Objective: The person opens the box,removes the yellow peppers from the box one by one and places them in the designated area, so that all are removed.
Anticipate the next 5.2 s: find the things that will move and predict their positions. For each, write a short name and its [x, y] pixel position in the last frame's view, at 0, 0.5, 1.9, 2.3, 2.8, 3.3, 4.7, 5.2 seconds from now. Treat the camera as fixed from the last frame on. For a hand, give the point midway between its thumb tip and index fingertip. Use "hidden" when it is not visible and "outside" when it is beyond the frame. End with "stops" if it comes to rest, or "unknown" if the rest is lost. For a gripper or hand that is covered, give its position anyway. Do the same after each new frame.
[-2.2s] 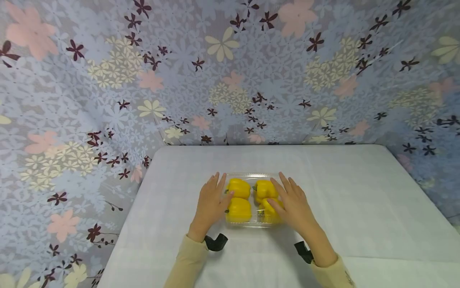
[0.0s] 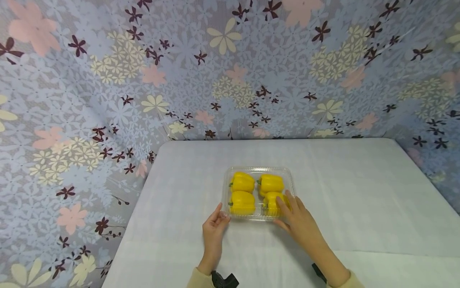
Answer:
clear plastic box with hinged lid: [258, 194] [258, 193] [257, 192] [259, 191] [258, 185] [258, 181] stops
right hand: [280, 208] [280, 207] [282, 201] [290, 172] [298, 144] [288, 138] [284, 166] [289, 170]

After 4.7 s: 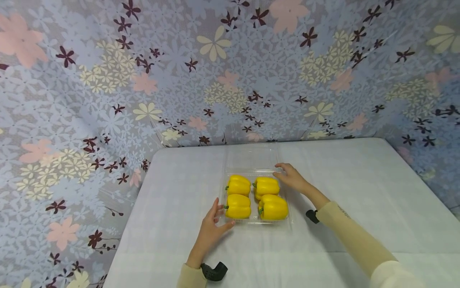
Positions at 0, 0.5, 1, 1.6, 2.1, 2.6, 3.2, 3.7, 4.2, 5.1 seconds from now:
yellow bell pepper: [267, 187] [267, 187] [267, 187] [264, 187] [263, 187] [263, 187] [265, 177] [285, 170] [297, 174] [303, 185]
right hand: [279, 169] [284, 173] [273, 180] [263, 184] [262, 184] [262, 184] [267, 175] [288, 167] [301, 172] [305, 183]

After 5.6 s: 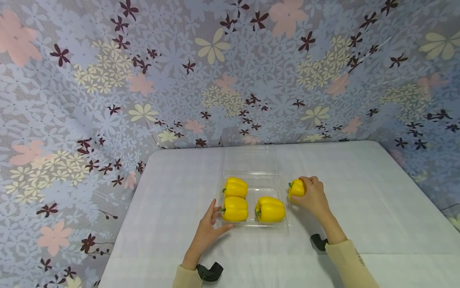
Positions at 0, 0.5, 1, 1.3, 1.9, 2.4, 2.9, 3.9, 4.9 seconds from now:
yellow bell pepper: [270, 210] [270, 210] [270, 210] [270, 210] [270, 210] [270, 210] [268, 209] [263, 206] [278, 187]
right hand: [300, 187] [301, 188] [303, 183] [296, 179] [274, 188] [266, 197] [264, 205] [259, 205] [277, 185]

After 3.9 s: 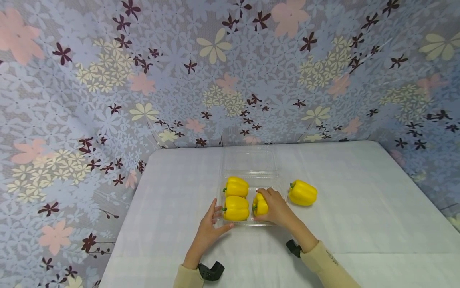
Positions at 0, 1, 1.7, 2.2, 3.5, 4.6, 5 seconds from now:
yellow bell pepper: [264, 206] [279, 187] [307, 179] [324, 179] [338, 193] [335, 193] [339, 196]
right hand: [260, 205] [278, 185] [307, 176] [323, 175] [338, 187] [335, 188] [333, 179]

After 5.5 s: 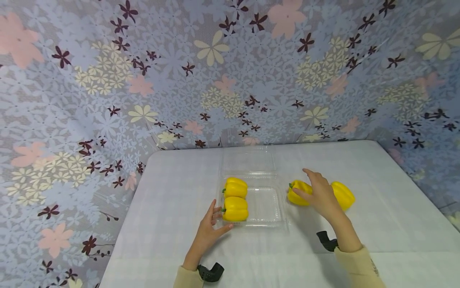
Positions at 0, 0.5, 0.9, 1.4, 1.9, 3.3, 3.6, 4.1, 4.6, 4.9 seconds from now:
yellow bell pepper: [236, 210] [236, 210] [236, 210] [236, 210] [235, 209] [234, 209] [234, 208] [237, 206] [246, 200] [258, 194]
right hand: [304, 178] [277, 187] [257, 196] [241, 202] [236, 204] [236, 204] [237, 203] [240, 200] [250, 194] [262, 189]

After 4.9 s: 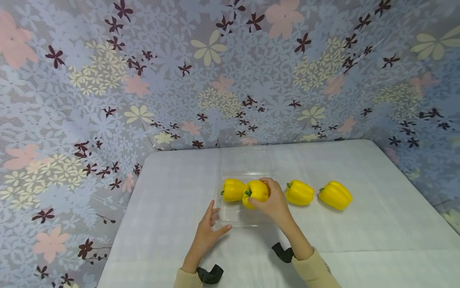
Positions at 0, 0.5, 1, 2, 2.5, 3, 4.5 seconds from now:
yellow bell pepper: [256, 194] [278, 192] [298, 198] [313, 213] [311, 217] stops
right hand: [260, 189] [282, 187] [304, 192] [318, 207] [317, 209] [314, 211] [285, 183]

